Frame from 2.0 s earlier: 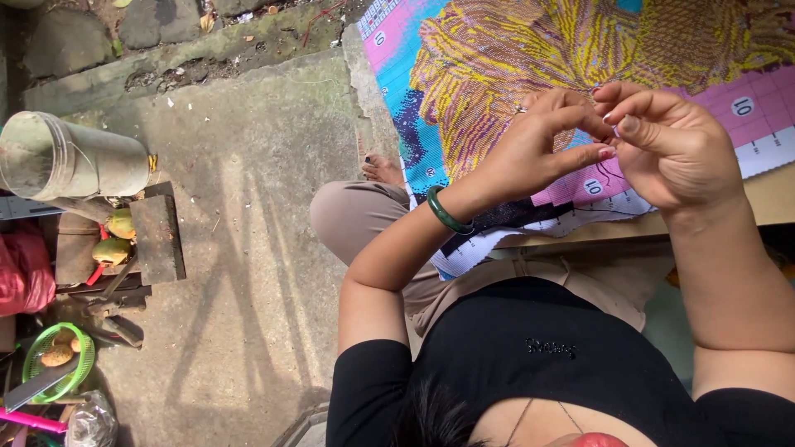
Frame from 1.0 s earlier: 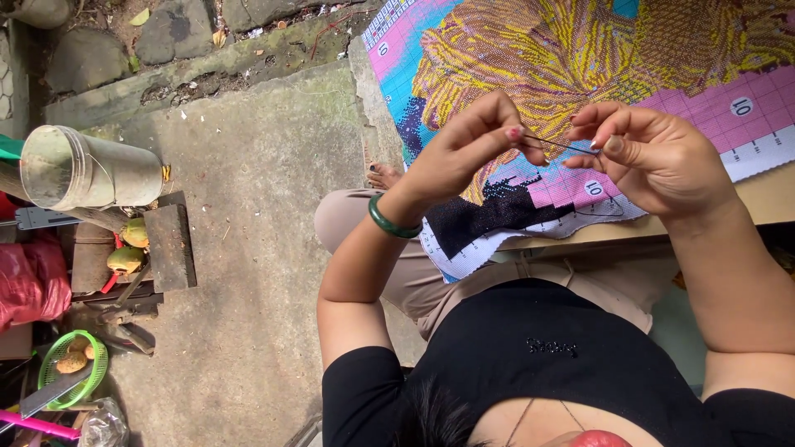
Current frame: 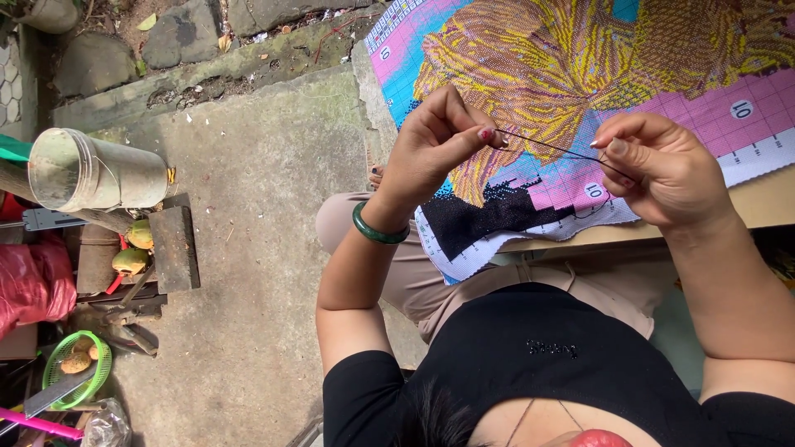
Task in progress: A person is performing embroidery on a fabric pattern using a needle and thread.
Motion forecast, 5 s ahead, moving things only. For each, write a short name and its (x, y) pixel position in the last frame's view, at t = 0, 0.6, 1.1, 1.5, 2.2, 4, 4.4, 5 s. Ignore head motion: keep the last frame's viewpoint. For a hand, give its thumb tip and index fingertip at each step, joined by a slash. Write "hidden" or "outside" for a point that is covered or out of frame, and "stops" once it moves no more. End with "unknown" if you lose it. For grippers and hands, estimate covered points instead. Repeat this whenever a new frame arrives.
needle with black thread: (554, 148) (519, 134) (414, 154) (423, 189) (418, 292) (699, 243) (653, 217) (635, 213)
left hand: (487, 135)/(465, 131) (420, 95)/(425, 75) (269, 111)/(248, 110) (266, 139)/(249, 127) (282, 416)/(303, 398) (666, 239)/(693, 186) (634, 212)/(645, 219) (548, 248)/(557, 236)
right hand: (614, 144)/(605, 144) (609, 167)/(604, 165) (570, 188)/(570, 181) (566, 211)/(567, 217) (580, 206)/(585, 211) (724, 249)/(725, 228) (655, 216)/(662, 217) unknown

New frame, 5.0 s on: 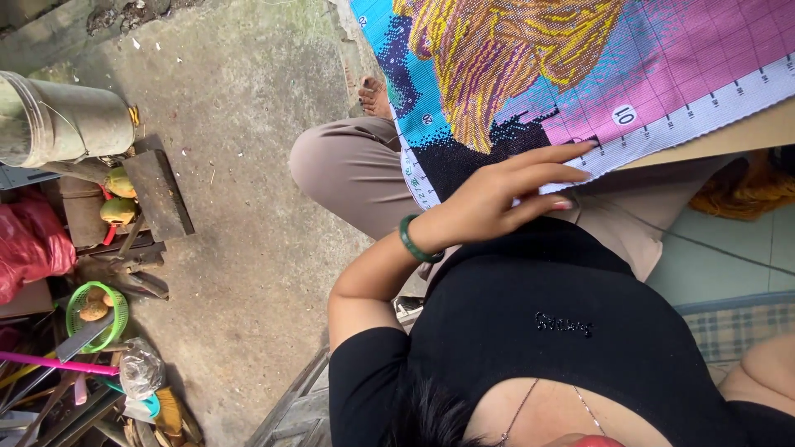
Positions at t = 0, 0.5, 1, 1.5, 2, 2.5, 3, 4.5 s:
colorful embroidery fabric: (580, 25) (580, 25) (568, 36) (561, 35) (565, 33) (557, 34) (568, 32) (571, 29)
needle with black thread: (673, 142) (655, 132) (583, 150) (564, 181) (564, 210) (584, 181) (572, 165) (573, 153)
left hand: (563, 199)/(573, 184) (446, 258)/(440, 259) (464, 252)/(472, 229) (526, 153)/(553, 147) (551, 146)/(568, 140) (554, 147)/(570, 142) (558, 147)/(575, 151) (559, 142)/(581, 140)

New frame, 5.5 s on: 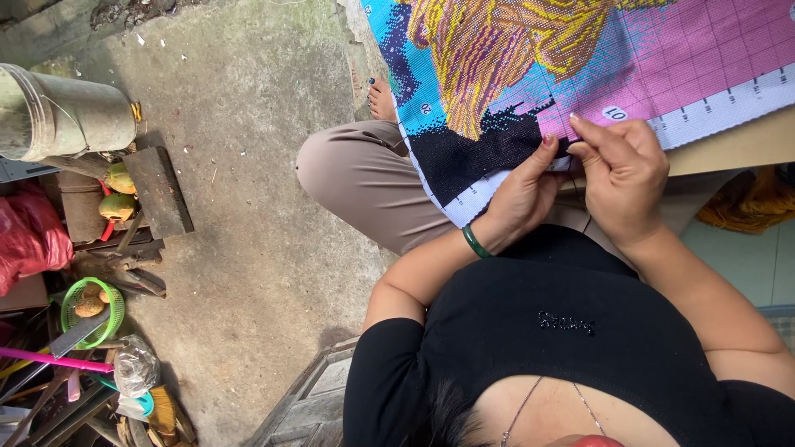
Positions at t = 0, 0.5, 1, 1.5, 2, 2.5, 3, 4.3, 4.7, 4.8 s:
needle with black thread: (568, 149) (572, 154) (577, 159) (582, 164) (585, 155) (583, 156) (583, 155) (572, 148) (607, 145) (624, 146)
left hand: (551, 140)/(575, 136) (554, 139)/(569, 121) (555, 138)/(573, 126) (558, 145)/(579, 143) (562, 150)/(580, 149) (563, 150)/(580, 145) (564, 151)/(584, 145) (560, 147)/(582, 144) (561, 151)/(586, 144) (563, 148)/(579, 135)

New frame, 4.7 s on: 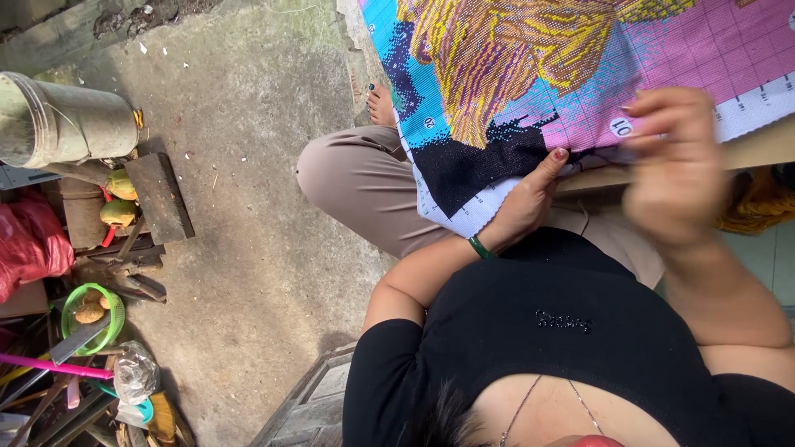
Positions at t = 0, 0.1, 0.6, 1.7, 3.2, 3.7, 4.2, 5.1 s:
needle with black thread: (605, 148) (622, 148) (686, 151) (586, 156) (573, 149) (634, 151) (685, 152) (586, 155)
left hand: (559, 153)/(584, 146) (562, 150)/(577, 137) (561, 146)/(577, 136) (563, 152)/(582, 149) (562, 147)/(583, 147) (562, 142)/(578, 130) (561, 143)/(578, 134) (565, 151)/(583, 146)

